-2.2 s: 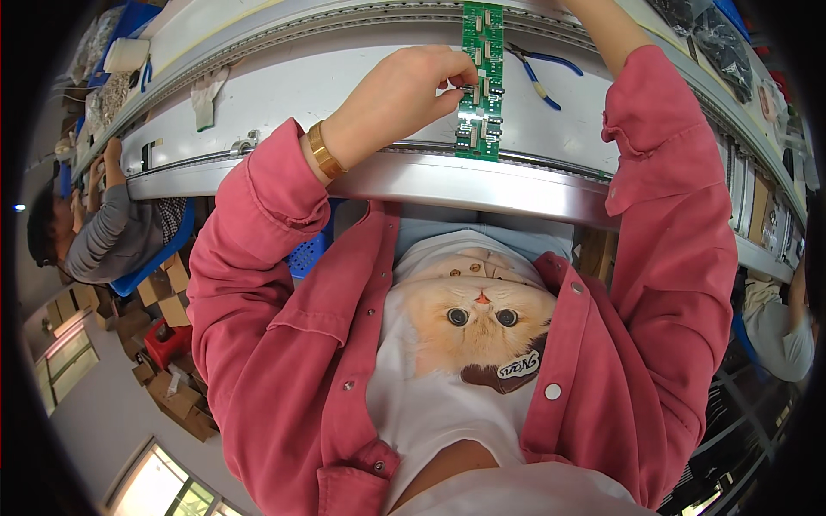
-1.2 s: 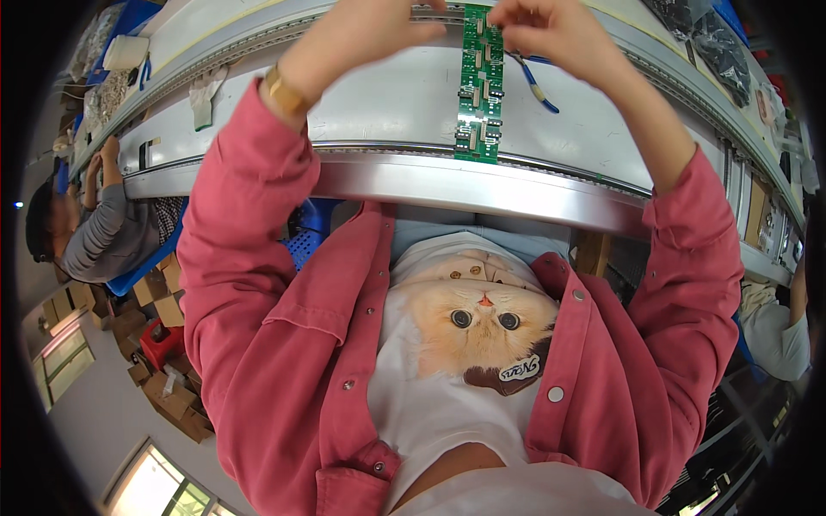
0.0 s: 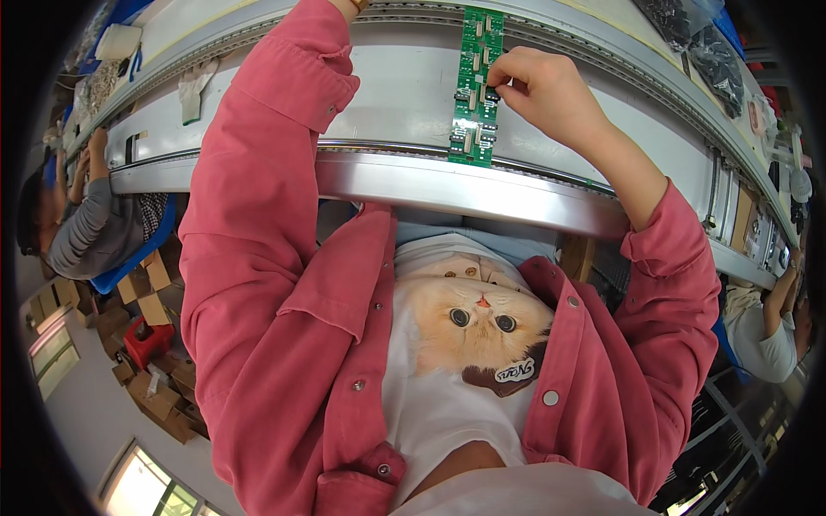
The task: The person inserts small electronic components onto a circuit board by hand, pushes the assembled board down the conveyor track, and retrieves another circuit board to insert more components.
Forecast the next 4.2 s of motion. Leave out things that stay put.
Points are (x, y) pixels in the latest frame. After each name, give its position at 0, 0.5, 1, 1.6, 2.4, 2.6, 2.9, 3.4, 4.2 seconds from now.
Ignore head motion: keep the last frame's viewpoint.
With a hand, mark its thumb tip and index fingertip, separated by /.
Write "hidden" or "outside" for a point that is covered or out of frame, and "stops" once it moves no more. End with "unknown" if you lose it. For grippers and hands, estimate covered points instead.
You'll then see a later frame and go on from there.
small black capacitor: hidden hidden (461, 31) (458, 88) (460, 109) stops
small black capacitor: hidden hidden hidden hidden hidden hidden (495, 23) (498, 53) (504, 60)
left hand: outside outside (449, 42)/(461, 31) (440, 94)/(451, 88) (446, 111)/(456, 104) (447, 110)/(456, 102) (436, 64)/(441, 48) outside outside
right hand: (505, 85)/(499, 81) (512, 59)/(501, 55) outside outside outside outside (500, 29)/(487, 24) (511, 61)/(499, 53) (518, 62)/(504, 59)

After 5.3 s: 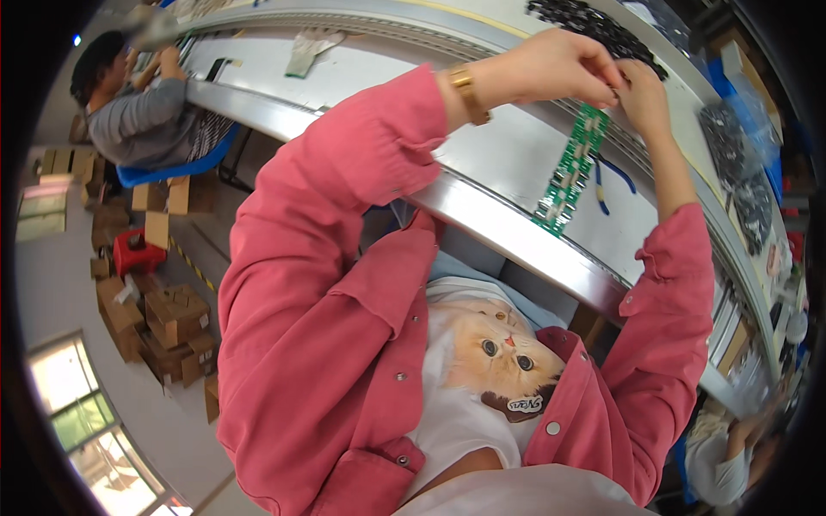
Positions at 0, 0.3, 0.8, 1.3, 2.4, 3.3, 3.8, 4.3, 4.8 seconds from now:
small black capacitor: (616, 95) (604, 106) (573, 142) stops
small black capacitor: hidden hidden (620, 126) (616, 133) (600, 139) (604, 137) (597, 142) stops
small black capacitor: hidden hidden hidden hidden hidden (587, 98) (575, 121) (564, 137) (564, 141)
left hand: (607, 102)/(613, 89) (598, 115)/(607, 108) (562, 137)/(575, 135) (559, 139)/(567, 139) (518, 27)/(519, 25) (579, 101)/(585, 99) (567, 120)/(574, 118) (554, 133)/(563, 131) (552, 136)/(562, 135)
right hand: (622, 78)/(612, 68) (627, 88)/(619, 77) (619, 133)/(612, 120) (610, 143)/(604, 129) (597, 147)/(591, 137) (602, 143)/(594, 130) (598, 149)/(591, 138) (600, 149)/(595, 143) (600, 152)/(594, 145)

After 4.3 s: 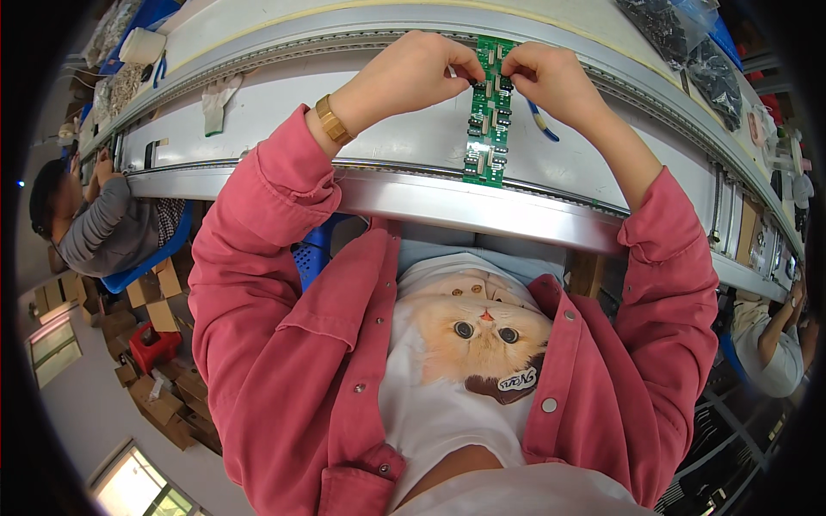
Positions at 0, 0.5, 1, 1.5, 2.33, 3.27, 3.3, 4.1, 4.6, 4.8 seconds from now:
small black capacitor: (472, 81) (474, 85) (482, 90) (480, 98) stops
small black capacitor: hidden hidden hidden hidden (508, 39) (529, 46) (531, 47) (510, 42) (504, 52) (506, 54)
left hand: (460, 82)/(470, 76) (459, 86)/(471, 80) (474, 90)/(483, 84) (467, 98)/(476, 92) outside outside (441, 3)/(440, 3) (473, 46)/(483, 38) (466, 51)/(474, 42) (462, 52)/(470, 45)
right hand: (521, 78)/(513, 74) (522, 81)/(513, 76) (533, 17)/(528, 16) outside (517, 37)/(501, 28) (535, 56)/(525, 53) (535, 54)/(525, 50) (517, 48)/(508, 41) (514, 54)/(502, 51) (514, 53)/(503, 51)

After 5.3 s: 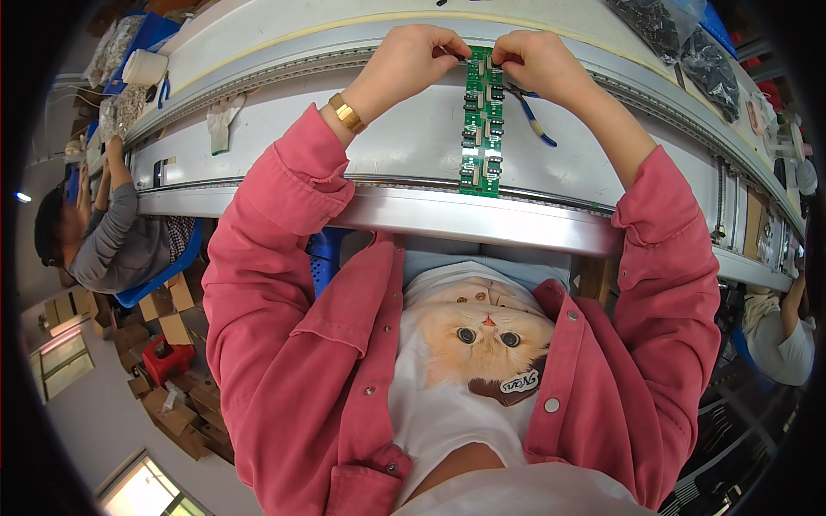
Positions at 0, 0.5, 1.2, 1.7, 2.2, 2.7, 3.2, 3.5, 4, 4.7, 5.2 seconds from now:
blue-handled cutting pliers: (529, 110) (529, 110) (529, 110) (529, 110) (529, 110) (529, 110) (529, 110) (529, 110) (529, 110) (529, 110) (557, 119)
small black capacitor: hidden hidden hidden hidden hidden hidden (506, 26) (509, 33) (504, 61) (512, 87) (512, 87)
small black capacitor: hidden hidden hidden hidden hidden hidden hidden hidden hidden (458, 53) (462, 70)
left hand: (449, 61)/(460, 54) (453, 58)/(460, 53) (453, 65)/(458, 61) (452, 65)/(458, 60) (458, 67)/(464, 61) (463, 67)/(467, 63) (442, 16)/(446, 12) (438, 6)/(440, 6) (434, 16)/(440, 15) (453, 61)/(461, 57) (453, 78)/(468, 70)
right hand: (510, 66)/(503, 64) (508, 66)/(504, 65) (509, 65)/(504, 64) (511, 34)/(504, 33) (513, 2)/(515, 5) (513, 13)/(509, 13) (506, 33)/(498, 30) (512, 37)/(505, 32) (513, 57)/(503, 53) (534, 91)/(522, 84) (518, 99)/(507, 88)

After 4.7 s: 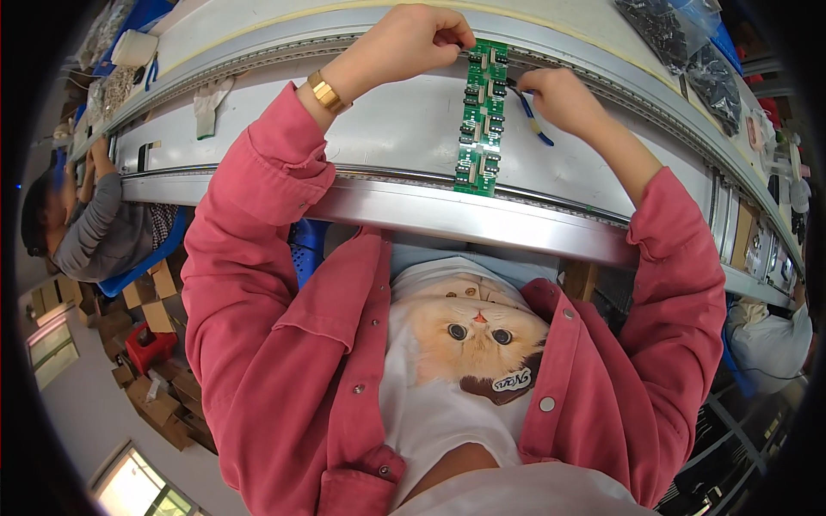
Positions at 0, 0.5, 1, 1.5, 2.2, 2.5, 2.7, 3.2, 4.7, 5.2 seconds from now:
blue-handled cutting pliers: (530, 114) (557, 120) (580, 122) (582, 125) (564, 128) stops
small black capacitor: (511, 83) (511, 83) (511, 83) (510, 72) (509, 55) (503, 55) (501, 53) (507, 41) (501, 55) (500, 54)
small black capacitor: (461, 45) (464, 63) (466, 69) (466, 67) (467, 60) (464, 57) (470, 60) (460, 63) (465, 68) (468, 66)
left hand: (455, 54)/(463, 49) (454, 71)/(470, 64) (457, 74)/(473, 68) (454, 73)/(470, 67) (458, 63)/(470, 60) (454, 62)/(464, 58) (452, 64)/(461, 60) (448, 70)/(460, 61) (451, 70)/(465, 64) (454, 66)/(460, 61)
right hand: (535, 89)/(522, 81) (517, 96)/(506, 84) (534, 103)/(528, 91) (531, 106)/(529, 105) (520, 58)/(511, 50) (518, 56)/(504, 49) (519, 54)/(500, 44) (515, 53)/(498, 38) (515, 52)/(507, 51) (512, 52)/(505, 50)

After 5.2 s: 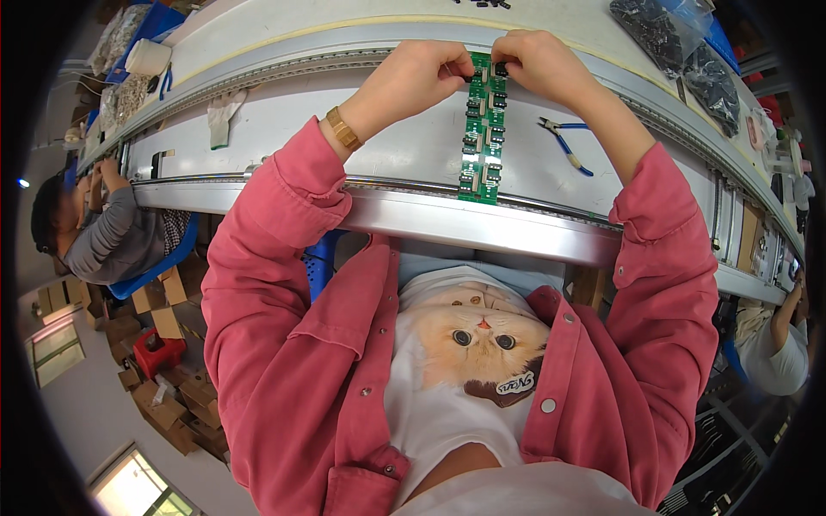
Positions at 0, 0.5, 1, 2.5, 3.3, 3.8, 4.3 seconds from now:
green circuit board: (485, 126) (485, 126) (485, 126) (485, 126) (488, 121) (538, 122) (637, 149)
left hand: (456, 79)/(462, 74) (457, 82)/(462, 76) (467, 77)/(472, 70) (445, 101)/(460, 83) (399, 169)/(399, 164) stops
right hand: (512, 63)/(505, 62) (513, 63)/(506, 63) (537, 111)/(528, 105) (526, 204)/(526, 199) (471, 152)/(482, 142) (501, 132)/(523, 146) (622, 158)/(630, 176)

